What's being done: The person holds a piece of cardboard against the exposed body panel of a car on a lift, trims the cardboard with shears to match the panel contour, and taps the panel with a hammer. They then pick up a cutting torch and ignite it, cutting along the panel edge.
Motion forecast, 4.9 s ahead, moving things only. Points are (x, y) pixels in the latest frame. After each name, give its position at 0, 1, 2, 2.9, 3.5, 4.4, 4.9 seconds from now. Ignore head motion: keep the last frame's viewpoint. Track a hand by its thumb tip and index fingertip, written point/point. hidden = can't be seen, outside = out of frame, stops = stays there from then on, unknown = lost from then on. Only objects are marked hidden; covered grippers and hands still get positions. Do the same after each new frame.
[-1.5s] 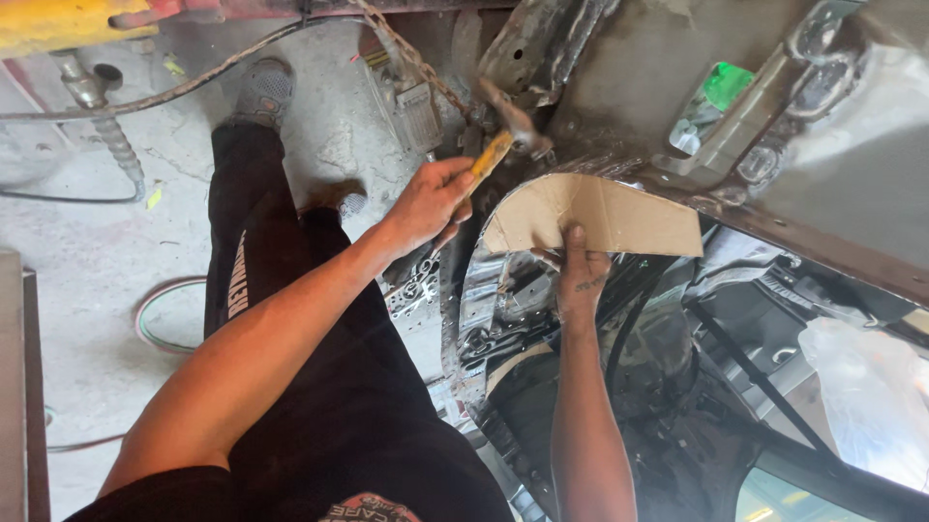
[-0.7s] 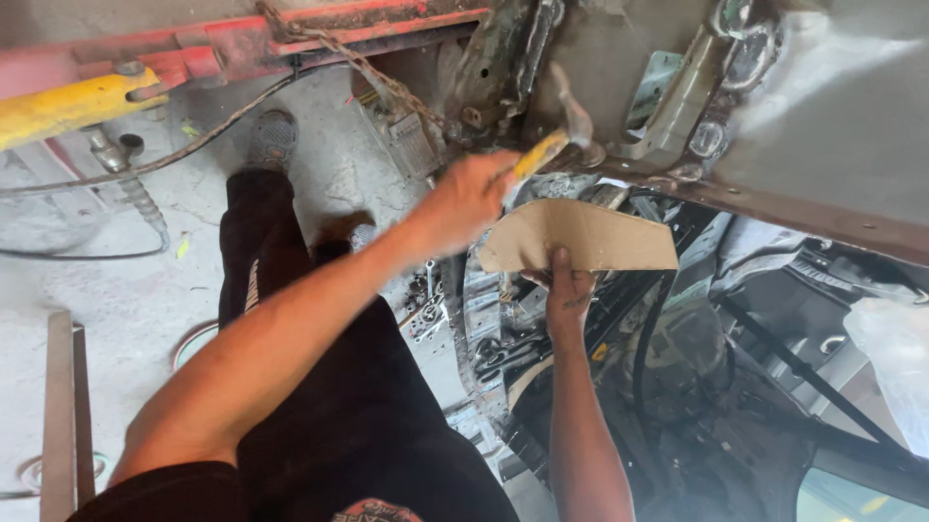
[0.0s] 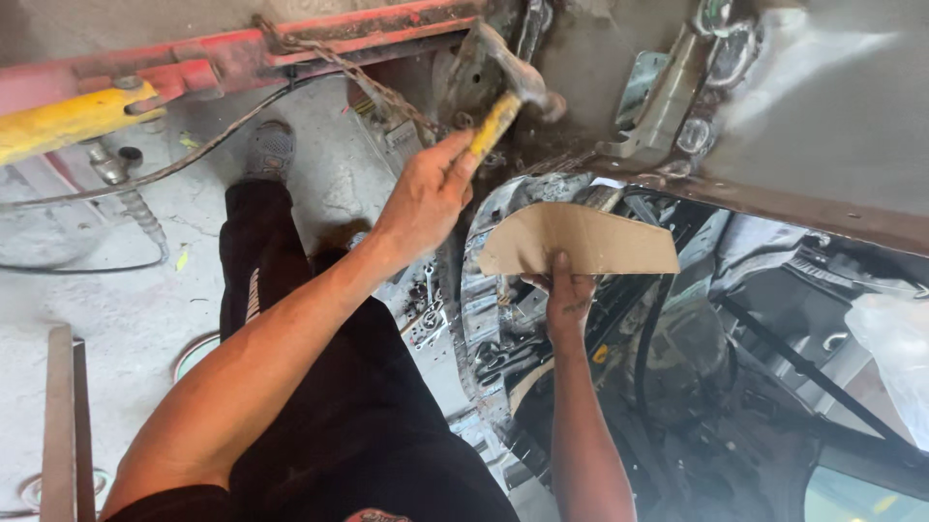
yellow-handled hammer: (491, 129) (515, 132) (484, 97) (315, 196) (226, 224) (240, 219) (242, 221)
curved cardboard template: (578, 241) (588, 258) (585, 262) (573, 210) (573, 213) stops
left hand: (474, 158)/(485, 140) (495, 172)/(504, 142) (482, 150)/(492, 135) (312, 211)/(325, 212) (226, 238)/(238, 241) (240, 231)/(253, 242) (242, 235)/(254, 249)
right hand: (564, 255)/(549, 249) (573, 271)/(555, 270) (572, 272)/(554, 269) (557, 228)/(540, 226) stops

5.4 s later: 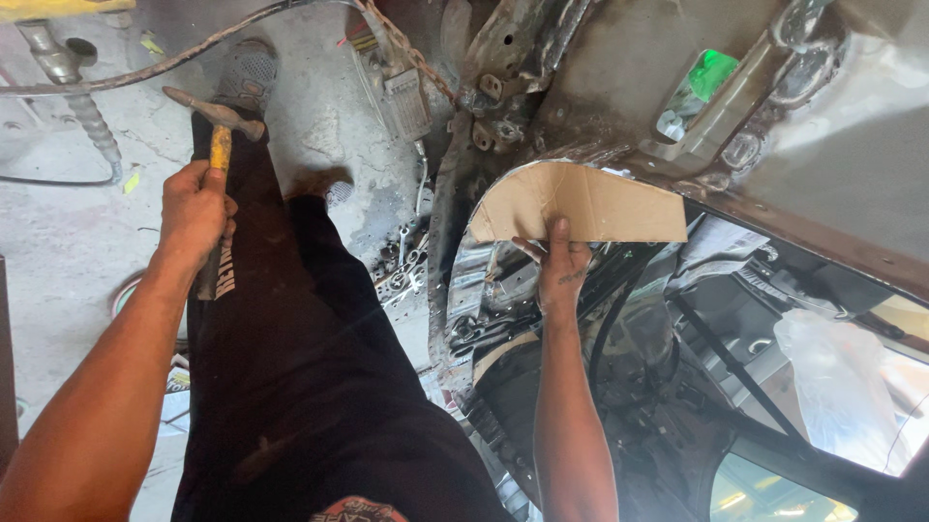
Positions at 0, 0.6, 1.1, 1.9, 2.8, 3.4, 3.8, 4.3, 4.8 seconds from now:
yellow-handled hammer: (221, 151) (223, 147) (227, 147) (251, 155) (516, 233) (578, 191) (574, 286) (579, 251) (366, 158)
curved cardboard template: (578, 204) (576, 203) (577, 204) (577, 204) (570, 193) (567, 243) (564, 240) (552, 244) (578, 195)
left hand: (218, 167)/(230, 186) (222, 165)/(234, 183) (226, 161)/(238, 177) (250, 171)/(262, 179) (480, 258)/(516, 222) (518, 213)/(594, 190) (534, 244)/(593, 237) (538, 237)/(599, 229) (356, 189)/(361, 149)
right hand: (567, 220)/(543, 214) (566, 219)/(541, 218) (566, 218)/(545, 213) (575, 219)/(551, 206) (536, 213)/(531, 197) (553, 251)/(543, 234) (545, 253)/(538, 235) (545, 256)/(529, 243) (554, 217)/(535, 211)

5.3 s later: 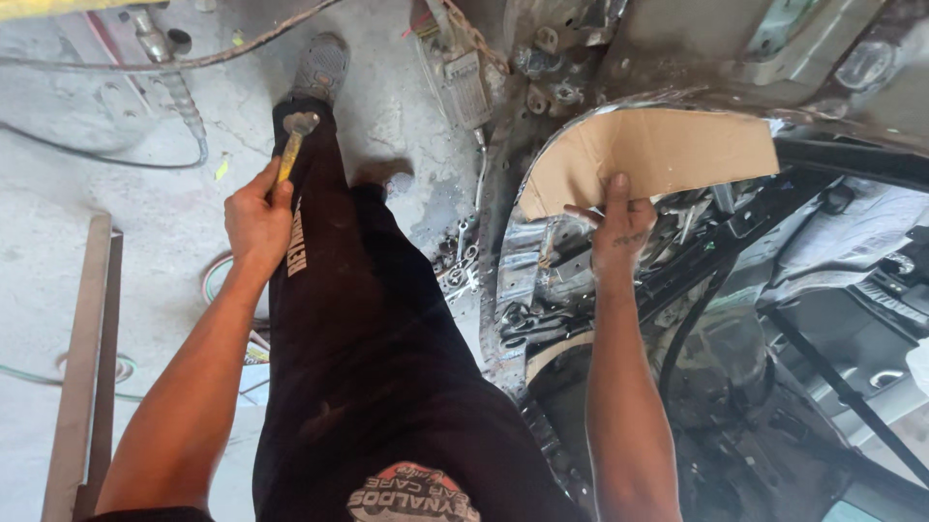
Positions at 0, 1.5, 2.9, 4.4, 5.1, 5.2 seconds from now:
yellow-handled hammer: (289, 158) (304, 149) (340, 139) (403, 127) (509, 77) (502, 87)
left hand: (288, 183)/(277, 156) (303, 171)/(295, 145) (338, 158)/(335, 136) (398, 149)/(405, 137) (492, 102)/(502, 89) (487, 109)/(499, 101)

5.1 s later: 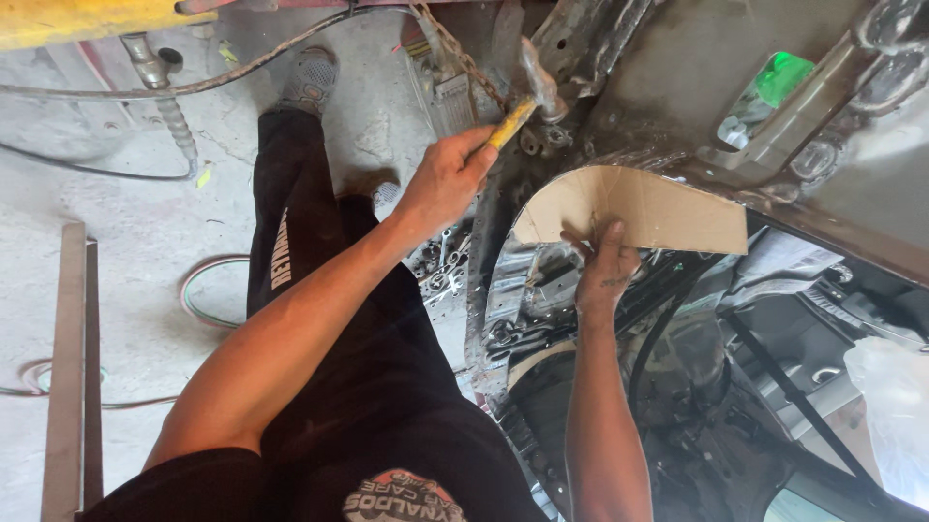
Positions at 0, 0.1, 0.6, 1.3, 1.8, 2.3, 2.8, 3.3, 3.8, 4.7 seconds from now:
yellow-handled hammer: (508, 128) (501, 136) (503, 142) (514, 189) (520, 185) (503, 160) (488, 131) (480, 132) (527, 177) (502, 161)
curved cardboard template: (630, 210) (627, 210) (634, 215) (645, 227) (651, 227) (649, 241) (655, 257) (659, 256) (655, 250) (645, 240)
left hand: (492, 150)/(501, 136) (487, 156)/(497, 146) (490, 161)/(495, 162) (499, 201)/(504, 214) (499, 193)/(509, 196) (489, 180)/(494, 191) (469, 146)/(475, 158) (466, 151)/(463, 161) (505, 189)/(516, 202) (489, 177)/(503, 187)
right hand: (622, 224)/(592, 217) (622, 224)/(595, 217) (627, 227)/(599, 233) (633, 234)/(609, 227) (635, 235)/(616, 223) (632, 252)/(617, 241) (639, 270)/(622, 257) (646, 270)/(635, 256) (641, 261)/(632, 246) (632, 253)/(621, 237)

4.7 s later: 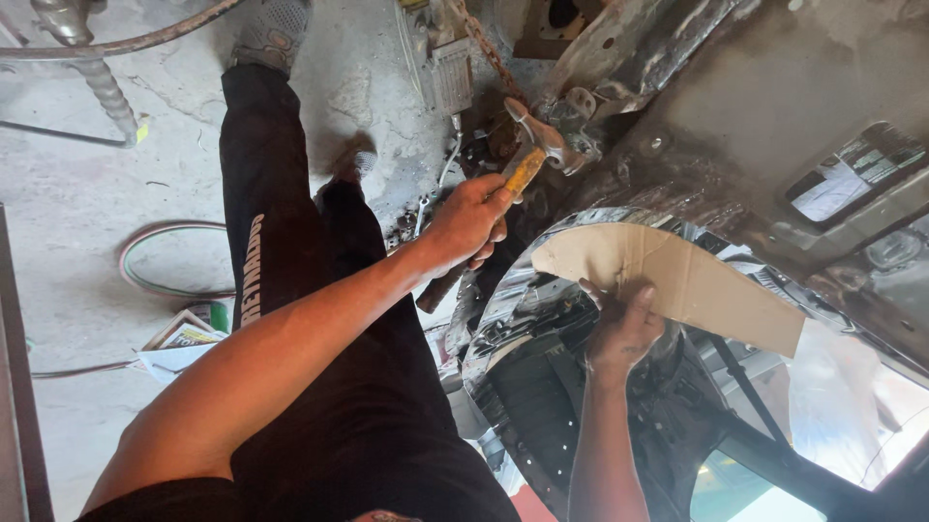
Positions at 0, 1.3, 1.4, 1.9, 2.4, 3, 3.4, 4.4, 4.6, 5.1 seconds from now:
yellow-handled hammer: (523, 173) (441, 188) (440, 186) (429, 191) (430, 189) (428, 190) (414, 183) (402, 181) (398, 183) (397, 187)
curved cardboard template: (668, 274) (664, 263) (658, 262) (659, 264) (662, 262) (661, 262) (651, 256) (654, 252) (656, 250) (662, 251)
left hand: (507, 191)/(520, 201) (433, 202)/(442, 214) (431, 203)/(439, 215) (423, 205)/(430, 218) (421, 203)/(429, 216) (420, 204)/(429, 216) (407, 200)/(417, 210) (392, 198)/(403, 209) stops
right hand: (655, 290)/(639, 263) (655, 281)/(620, 265) (654, 281)/(616, 267) (655, 285)/(620, 263) (660, 284)/(619, 265) (656, 280)/(617, 261) (646, 276)/(612, 255) (645, 269)/(608, 253) (648, 267)/(614, 248) (649, 268)/(619, 249)

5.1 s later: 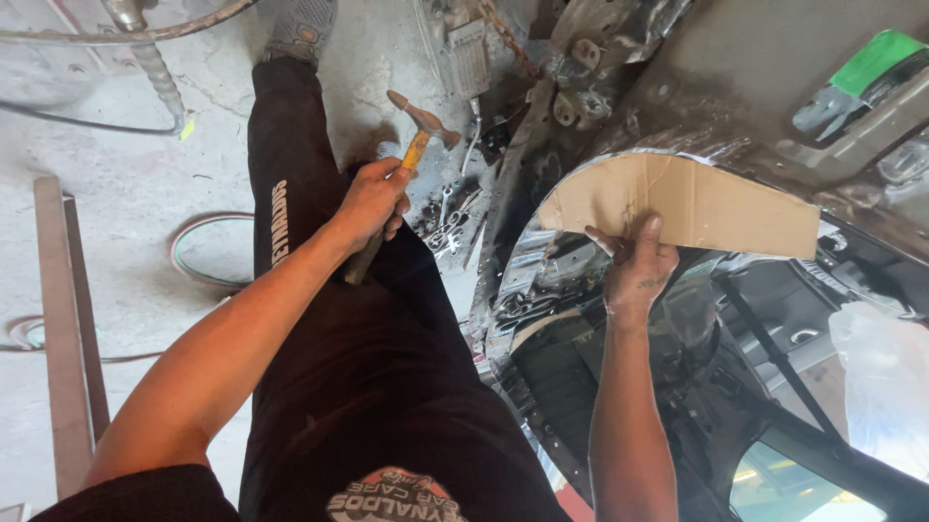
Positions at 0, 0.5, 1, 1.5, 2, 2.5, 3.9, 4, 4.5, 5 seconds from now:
yellow-handled hammer: (414, 154) (421, 161) (420, 159) (420, 159) (421, 157) (416, 156) (377, 152) (363, 148) (325, 114) (463, 209)
curved cardboard template: (676, 203) (682, 204) (674, 204) (680, 201) (682, 202) (676, 203) (671, 201) (667, 198) (606, 237) (583, 293)
left hand: (409, 170)/(419, 181) (414, 177)/(426, 185) (413, 177)/(424, 185) (414, 176)/(425, 184) (415, 175)/(426, 184) (411, 172)/(422, 183) (371, 167)/(381, 178) (359, 163)/(370, 173) (326, 133)/(334, 145) (452, 223)/(445, 209)
right hand: (662, 219)/(634, 205) (665, 222)/(637, 209) (663, 223)/(627, 224) (674, 220)/(639, 207) (674, 221)/(637, 211) (670, 221)/(633, 206) (662, 215)/(636, 202) (657, 214)/(631, 201) (588, 255)/(579, 241) (572, 302)/(567, 289)

